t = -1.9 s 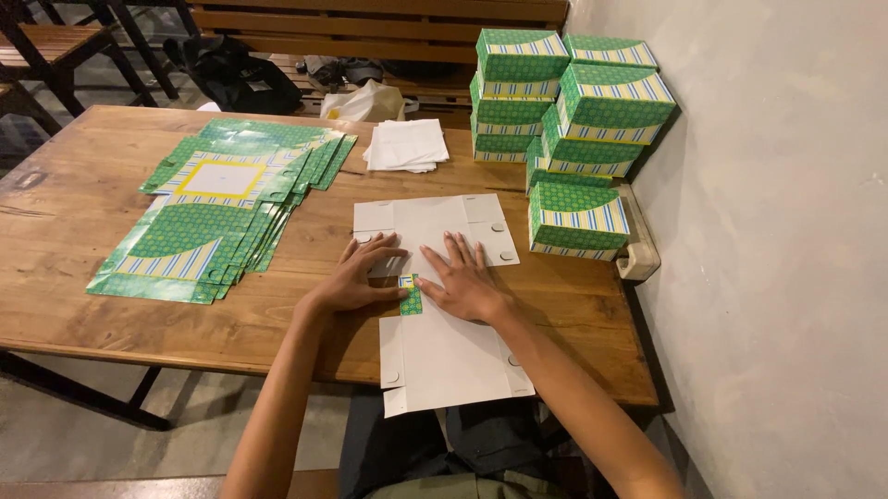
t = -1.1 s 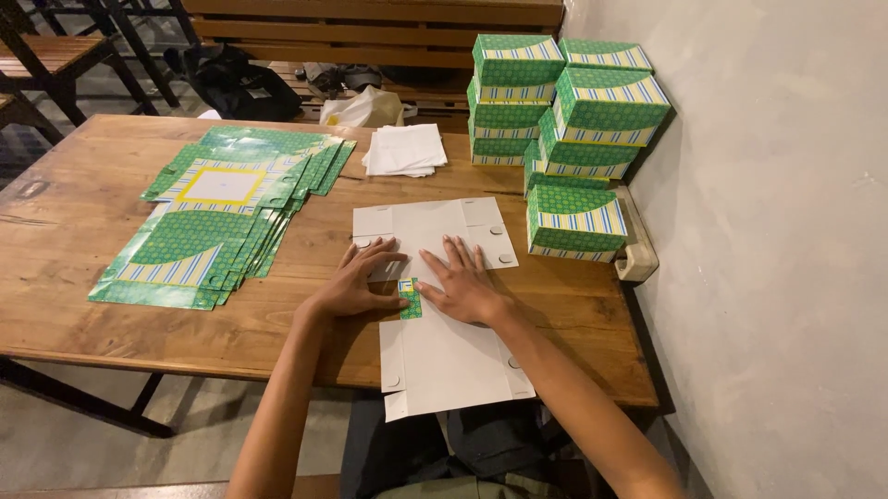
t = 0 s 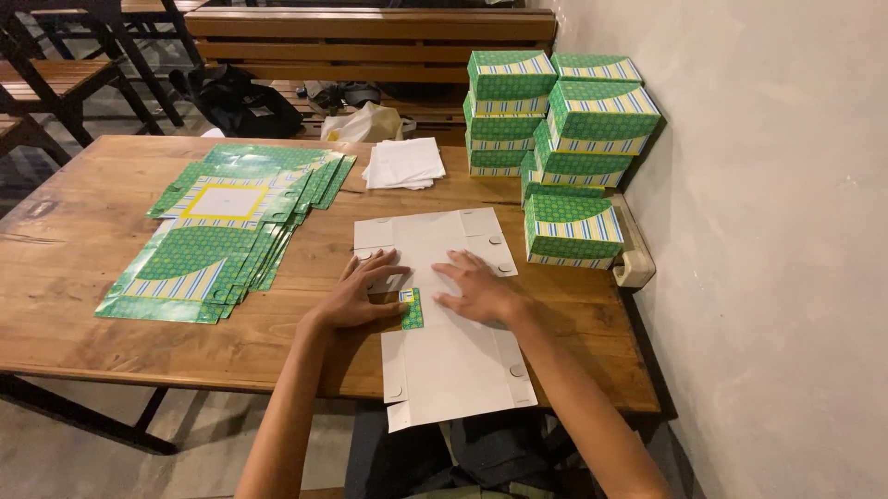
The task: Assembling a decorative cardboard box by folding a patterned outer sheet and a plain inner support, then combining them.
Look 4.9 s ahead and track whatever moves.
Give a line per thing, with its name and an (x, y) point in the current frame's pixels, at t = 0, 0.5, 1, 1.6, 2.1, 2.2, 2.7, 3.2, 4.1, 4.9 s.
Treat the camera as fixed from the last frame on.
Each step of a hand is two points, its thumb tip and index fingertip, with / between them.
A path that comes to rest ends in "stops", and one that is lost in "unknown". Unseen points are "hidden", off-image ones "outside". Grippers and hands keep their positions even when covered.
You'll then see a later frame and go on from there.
green patterned cardboard box blank with white inside: (445, 315) (444, 313) (442, 318) (438, 316) (435, 310) (435, 309) (433, 313) (434, 317) (431, 294) (432, 253)
left hand: (407, 309)/(410, 271) (400, 310)/(412, 284) (394, 312)/(400, 297) (391, 304)/(397, 292) (386, 299)/(393, 291) (384, 299)/(393, 292) (390, 300)/(393, 293) (390, 305)/(393, 293) (389, 297)/(395, 280) (396, 278)/(371, 300)
right hand: (436, 298)/(432, 270) (495, 277)/(469, 271) (493, 296)/(484, 286) (492, 297)/(485, 288) (490, 298)/(483, 289) (489, 299)/(484, 289) (487, 305)/(481, 291) (486, 307)/(480, 295) (502, 293)/(493, 294) (464, 249)/(496, 281)

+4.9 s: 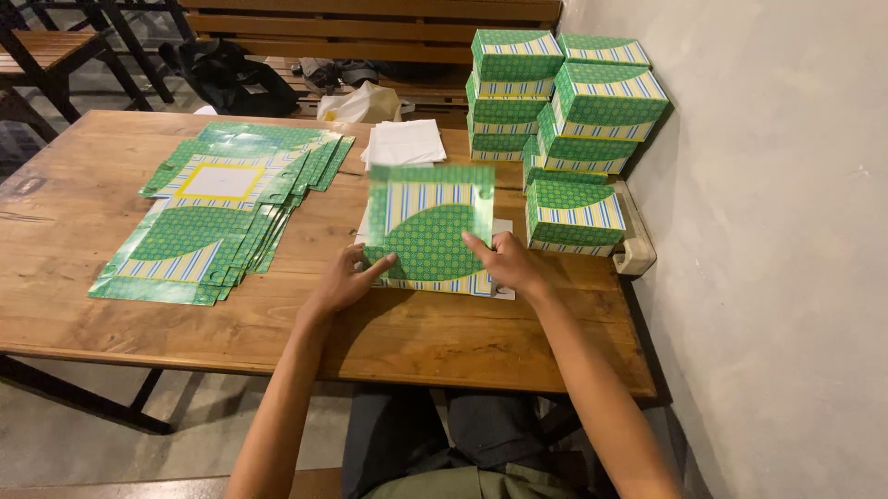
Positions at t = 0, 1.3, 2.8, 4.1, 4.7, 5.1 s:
green patterned cardboard box blank with white inside: (431, 238) (435, 253) (433, 252) (441, 208) (439, 272) (434, 287)
left hand: (395, 263)/(369, 285) (403, 281)/(415, 271) (394, 261)/(375, 221) (390, 248)/(372, 275) (321, 239)/(339, 248) (368, 246)/(376, 239)
right hand: (464, 235)/(496, 268) (464, 262)/(460, 266) (455, 297)/(461, 259) (503, 203)/(510, 224) (485, 237)/(479, 242) (475, 254)/(491, 262)

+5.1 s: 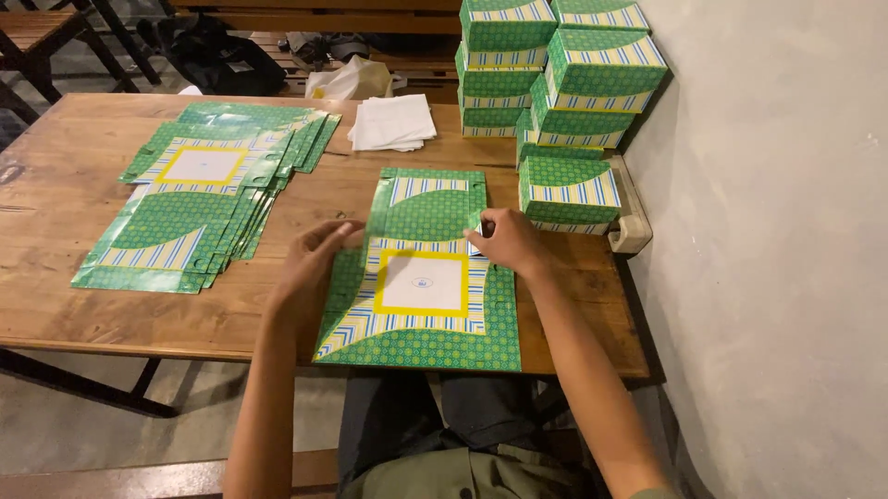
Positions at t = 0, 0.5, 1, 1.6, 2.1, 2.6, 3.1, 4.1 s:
left hand: (353, 230)/(362, 223) (382, 264)/(369, 224) (423, 283)/(419, 239) (461, 266)/(442, 237) (459, 257)/(439, 232) (458, 260)/(440, 235) (458, 260)/(439, 236) (456, 269)/(441, 237)
right hand: (466, 235)/(482, 244) (459, 227)/(460, 235) (463, 232)/(458, 216) (457, 228)/(458, 216) (452, 257)/(452, 215) (455, 234)/(455, 215) stops

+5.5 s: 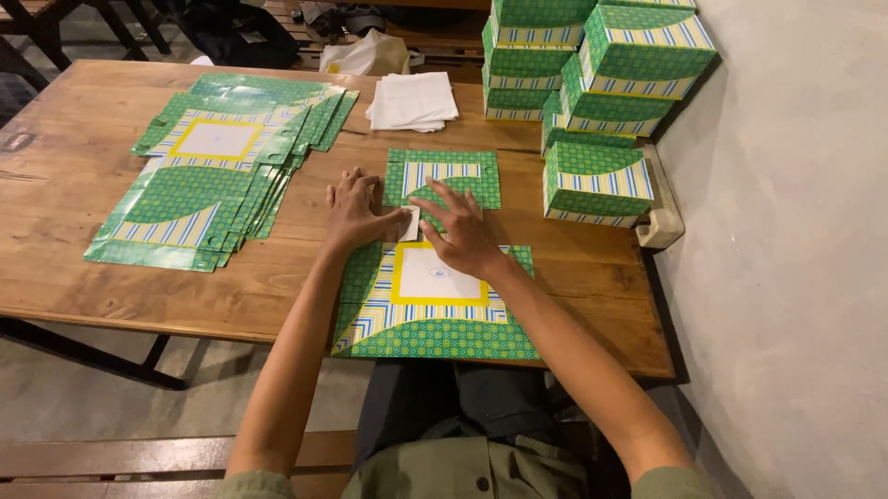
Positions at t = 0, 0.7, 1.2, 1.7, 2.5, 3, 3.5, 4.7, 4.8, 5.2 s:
green patterned cardboard box blank with white inside: (440, 254) (441, 255) (440, 255) (441, 254) (440, 258) (442, 255) (421, 239) (412, 262) (411, 261) (420, 259)
left hand: (409, 212)/(379, 177) (404, 237)/(385, 191) (402, 234)/(377, 180) (402, 216)/(372, 176) (403, 242)/(378, 191) (400, 235)/(395, 210) (375, 202)/(372, 185) (362, 229)/(395, 234) (383, 214)/(413, 213) (461, 234)/(439, 189)
right hand: (422, 222)/(407, 200) (428, 232)/(413, 205) (424, 231)/(412, 208) (427, 231)/(413, 208) (461, 217)/(451, 206) (485, 222)/(503, 200) (492, 205)/(490, 171) (489, 212)/(481, 197) (488, 215)/(482, 192) (477, 215)/(483, 194)

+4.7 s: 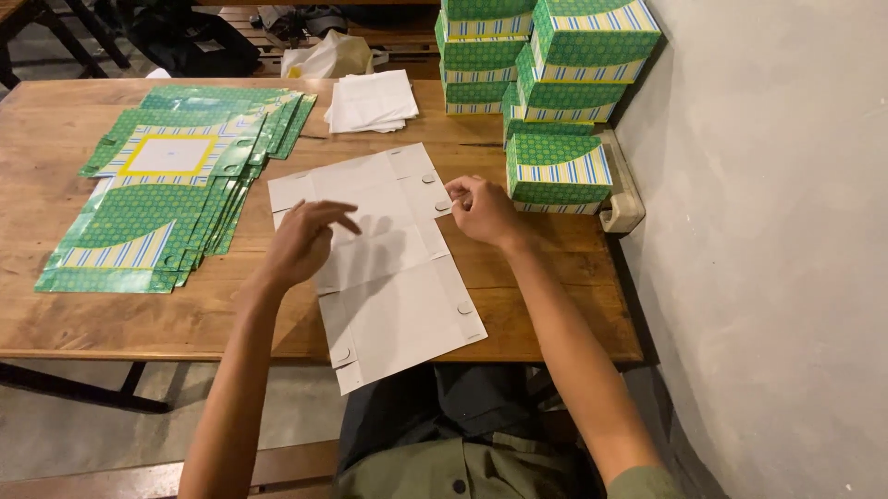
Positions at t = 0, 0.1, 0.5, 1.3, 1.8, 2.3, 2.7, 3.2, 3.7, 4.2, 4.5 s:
green patterned cardboard box blank with white inside: (380, 263) (380, 262) (387, 259) (395, 280) (402, 284) stops
left hand: (323, 234)/(358, 236) (343, 217)/(373, 213) (427, 231)/(402, 187) (418, 214)/(401, 171) (429, 244)/(428, 208) (436, 257)/(429, 208) (437, 255)/(429, 205) (421, 247)/(417, 206) stops
right hand: (454, 206)/(445, 192) (454, 209)/(446, 187) (442, 211)/(446, 189) (439, 180)/(433, 164) (447, 204)/(446, 190) (444, 205)/(445, 188) (440, 223)/(449, 187) (434, 257)/(443, 192) (436, 252)/(441, 192) (445, 200)/(451, 187) (443, 215)/(446, 190)

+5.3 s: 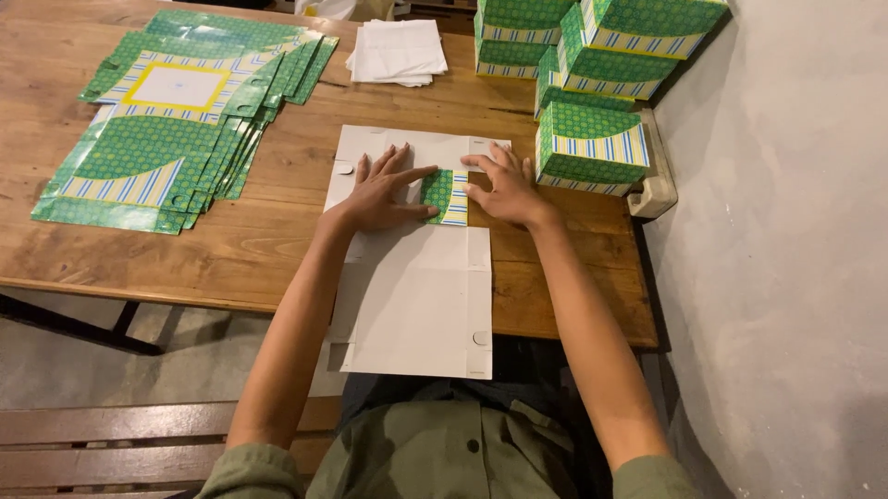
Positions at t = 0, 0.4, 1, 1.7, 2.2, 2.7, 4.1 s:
left hand: (441, 214)/(438, 169) (441, 214)/(439, 170) (409, 179)/(397, 149) (362, 166)/(337, 154) (353, 126)/(347, 127) (402, 188)/(403, 158) (389, 213)/(373, 154)
right hand: (463, 188)/(458, 161) (464, 171)/(469, 161) (465, 210)/(430, 167) (433, 196)/(428, 171) (435, 196)/(429, 170) (443, 180)/(438, 154) (415, 207)/(426, 166)

